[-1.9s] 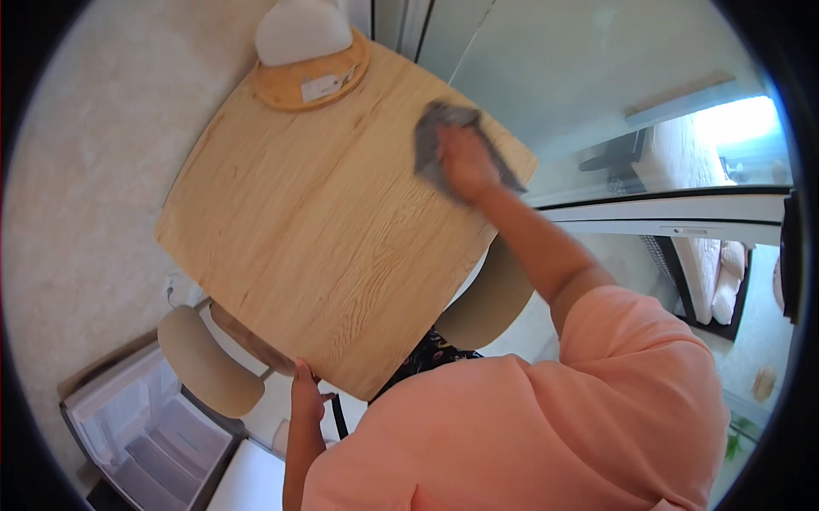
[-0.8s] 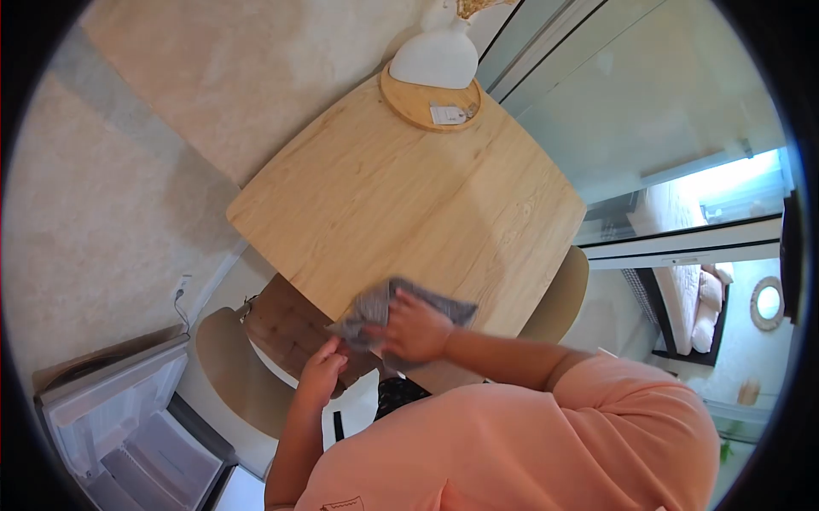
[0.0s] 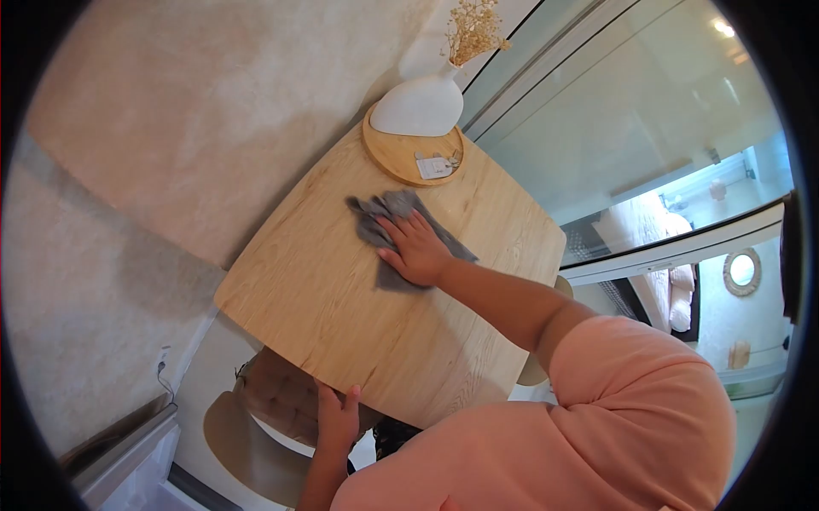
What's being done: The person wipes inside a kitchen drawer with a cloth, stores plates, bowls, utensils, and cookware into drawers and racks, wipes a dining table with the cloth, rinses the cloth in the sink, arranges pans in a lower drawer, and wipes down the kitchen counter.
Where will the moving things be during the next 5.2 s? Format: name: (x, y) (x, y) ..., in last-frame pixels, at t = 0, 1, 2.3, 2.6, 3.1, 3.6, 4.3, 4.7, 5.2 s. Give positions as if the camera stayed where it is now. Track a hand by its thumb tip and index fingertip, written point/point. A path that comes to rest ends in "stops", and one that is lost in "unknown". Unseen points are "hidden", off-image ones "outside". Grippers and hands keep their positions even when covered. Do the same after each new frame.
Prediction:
grey cleaning cloth: (403, 236) (312, 214) (528, 293) (529, 293) (474, 370) (546, 207) (412, 192) (462, 133) (333, 204)
round wooden tray: (413, 144) (413, 144) (413, 144) (413, 144) (413, 144) (418, 127) (418, 318) (415, 325) (417, 327)
white vase with dried flowers: (418, 107) (418, 107) (418, 107) (418, 107) (418, 107) (433, 95) (433, 301) (431, 313) (433, 314)
keys with white tag: (436, 166) (436, 166) (436, 166) (436, 166) (436, 166) (422, 146) (430, 351) (439, 365) (447, 362)
left hand: (356, 390)/(323, 365) (355, 384)/(323, 361) (389, 394)/(358, 378) (388, 390)/(365, 373) (393, 325)/(359, 296) (438, 175)/(435, 158) (459, 370)/(459, 365) (459, 377)/(457, 372) (461, 376)/(459, 372)
right hand: (381, 252)/(382, 216) (284, 226)/(284, 202) (517, 293)/(525, 273) (519, 290)/(528, 270) (463, 400)/(442, 394) (537, 207)/(534, 192) (408, 214)/(389, 191) (445, 139)/(437, 126) (326, 226)/(308, 209)

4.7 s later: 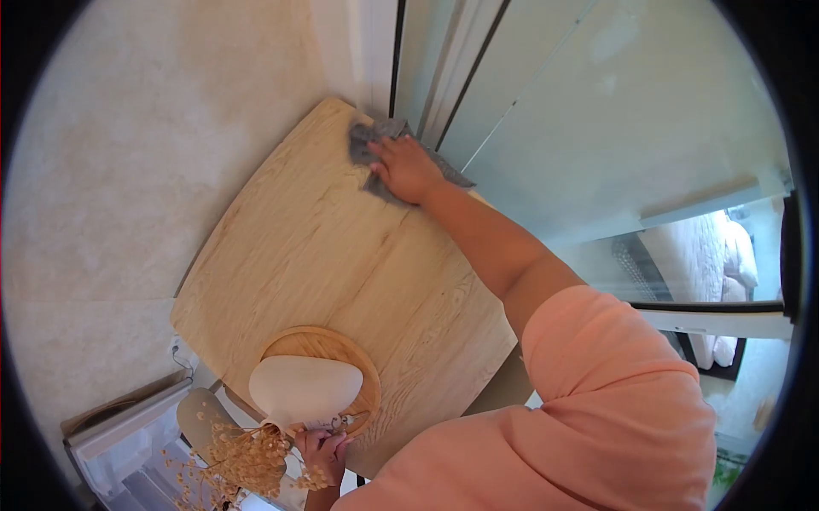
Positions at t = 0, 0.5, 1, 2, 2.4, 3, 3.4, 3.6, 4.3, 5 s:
grey cleaning cloth: (397, 158) (233, 267) (289, 199) (339, 169) (339, 159) (333, 135) (335, 229) (326, 134) (352, 129) (531, 271)
round wooden tray: (317, 383) (317, 385) (320, 384) (321, 384) (320, 383) (321, 384) (320, 382) (320, 383) (318, 382) (334, 239)
white vase with dried flowers: (302, 388) (302, 390) (303, 386) (305, 392) (303, 390) (305, 391) (304, 389) (304, 388) (302, 387) (322, 208)
keys with white tag: (335, 424) (344, 424) hidden hidden hidden hidden hidden hidden (337, 419) (349, 265)
left hand: (349, 442)/(342, 440) (349, 443)/(342, 441) (338, 434)/(337, 427) (341, 438)/(341, 438) (349, 438)/(340, 436) (342, 434)/(336, 431) (340, 428)/(334, 424) (342, 430)/(337, 426) (346, 436)/(343, 434) (369, 304)/(362, 299)
right hand: (367, 172)/(361, 153) (221, 292)/(208, 277) (268, 216)/(263, 201) (317, 162)/(320, 154) (323, 148)/(321, 148) (316, 124)/(316, 124) (313, 256)/(306, 241) (307, 141)/(306, 127) (330, 123)/(339, 106) (526, 275)/(537, 255)

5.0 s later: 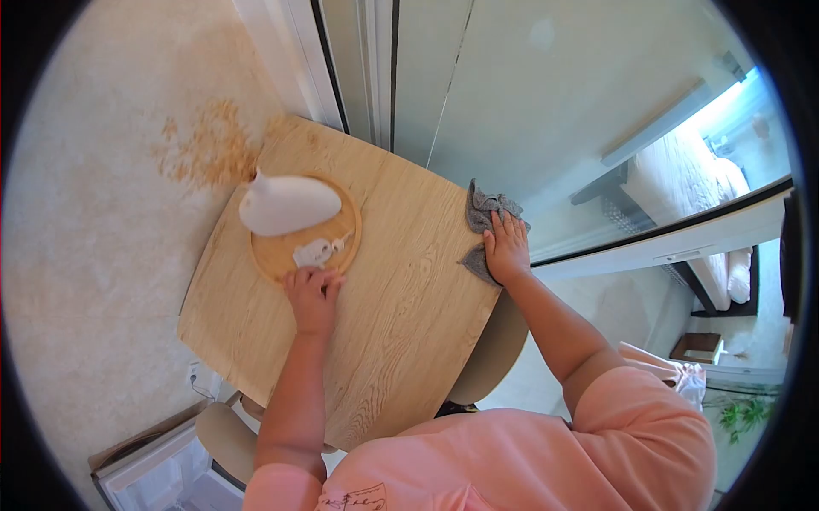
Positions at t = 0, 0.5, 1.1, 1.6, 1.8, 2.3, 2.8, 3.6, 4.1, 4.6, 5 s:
grey cleaning cloth: (493, 227) (489, 228) (488, 226) (487, 226) (487, 226) (486, 223) (310, 324) (207, 304) (210, 351) (366, 452) (388, 434)
round wooden tray: (305, 233) (298, 169) (290, 170) stops
white vase with dried flowers: (287, 204) (282, 137) (273, 139) stops
keys with white tag: (319, 250) (310, 178) (307, 174) (290, 171) (291, 171) (280, 183) stops
left hand: (340, 280)/(333, 276) (331, 202)/(322, 196) (302, 183)/(295, 171) (286, 176)/(278, 172) (287, 178)/(277, 175) (243, 250)/(235, 237) (226, 387)/(208, 375) (299, 426)/(274, 414) (290, 436)/(269, 430) (342, 497)/(327, 488) (373, 499)/(360, 490)

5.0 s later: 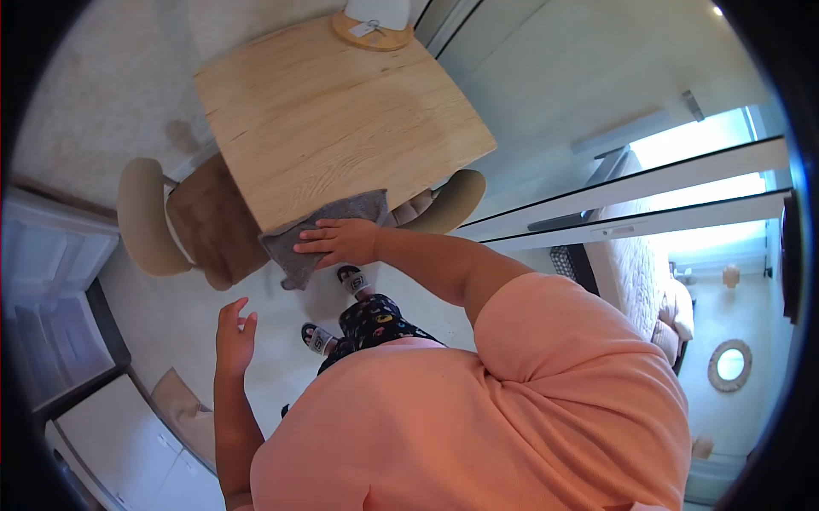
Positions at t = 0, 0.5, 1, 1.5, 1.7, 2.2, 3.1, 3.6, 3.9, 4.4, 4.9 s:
grey cleaning cloth: (320, 235) (437, 161) (446, 93) (420, 66) (451, 113) (445, 156) (169, 427) (123, 493) hidden hidden hidden
left hand: (253, 318)/(246, 300) (285, 257)/(278, 266) (280, 259)/(273, 270) (278, 260)/(272, 266) (279, 261)/(274, 267) (271, 357)/(251, 337) (205, 501)/(201, 489) outside unknown
right hand: (336, 258)/(317, 267) (451, 186)/(433, 171) (443, 88)/(444, 77) (421, 49)/(425, 53) (453, 87)/(455, 91) (443, 144)/(444, 144) (198, 298)/(204, 292) (122, 494)/(118, 491) unknown

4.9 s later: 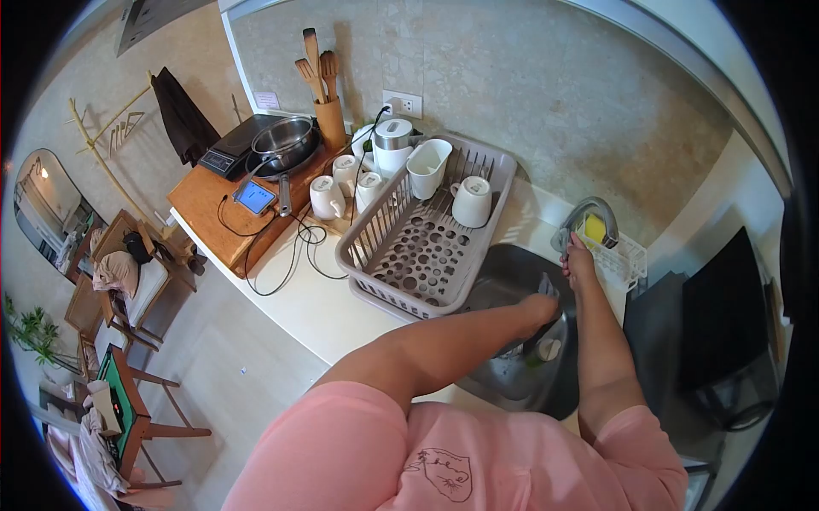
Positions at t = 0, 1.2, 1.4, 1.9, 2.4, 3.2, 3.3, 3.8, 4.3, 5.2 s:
grey cleaning cloth: (537, 319) (557, 302) (557, 283) (554, 282) (555, 283) (560, 294) (552, 298) (501, 352) (512, 349) (507, 341)
left hand: (558, 303)/(554, 311) (577, 269)/(577, 268) (564, 250)/(570, 254) (560, 276)/(560, 294) (560, 286)/(550, 282) (570, 280)/(564, 286) (572, 275)/(566, 288) (508, 328)/(520, 340) (534, 349)/(532, 361) (507, 361)/(500, 357)
right hand: (569, 243)/(571, 231) (568, 281)/(564, 279) (577, 288)/(573, 283) (566, 258)/(570, 263) (566, 266)/(571, 261) (544, 299)/(542, 288) (532, 317)/(531, 309) (507, 362)/(508, 341) (534, 325)/(512, 322) (527, 308)/(515, 317)

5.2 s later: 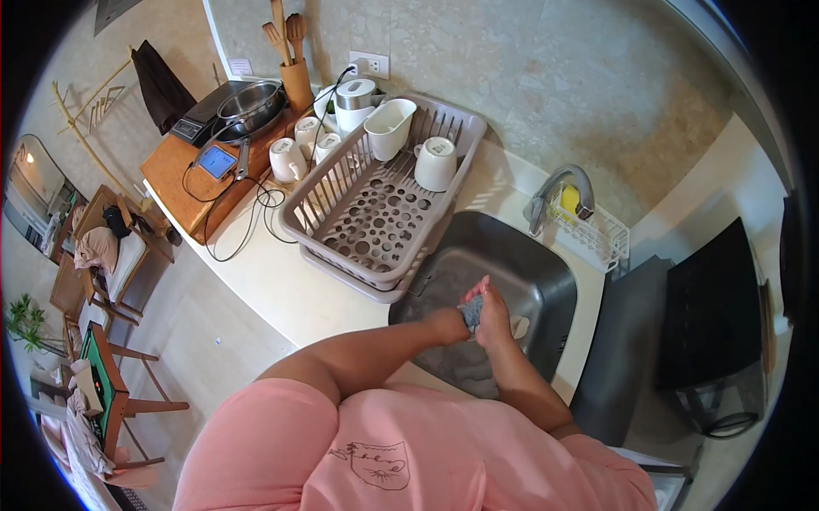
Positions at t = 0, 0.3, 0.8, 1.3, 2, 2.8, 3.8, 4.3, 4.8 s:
grey cleaning cloth: (471, 313) (461, 295) (464, 330) (467, 314) (479, 328) (394, 311) (322, 271) hidden hidden
left hand: (466, 335)/(460, 330) (467, 316)/(442, 319) (488, 313)/(470, 328) (484, 329)/(462, 329) (476, 323)/(476, 318) (357, 341)/(355, 305) (201, 321)/(205, 308) (210, 294)/(216, 280) (220, 269)/(225, 257)
right hand: (489, 278)/(476, 288) (463, 325)/(480, 281) (474, 320)/(468, 301) (469, 324)/(465, 312) (466, 344)/(482, 345) (519, 338)/(507, 302) (258, 365)/(263, 354) (231, 305)/(235, 292) (235, 297)/(237, 294)

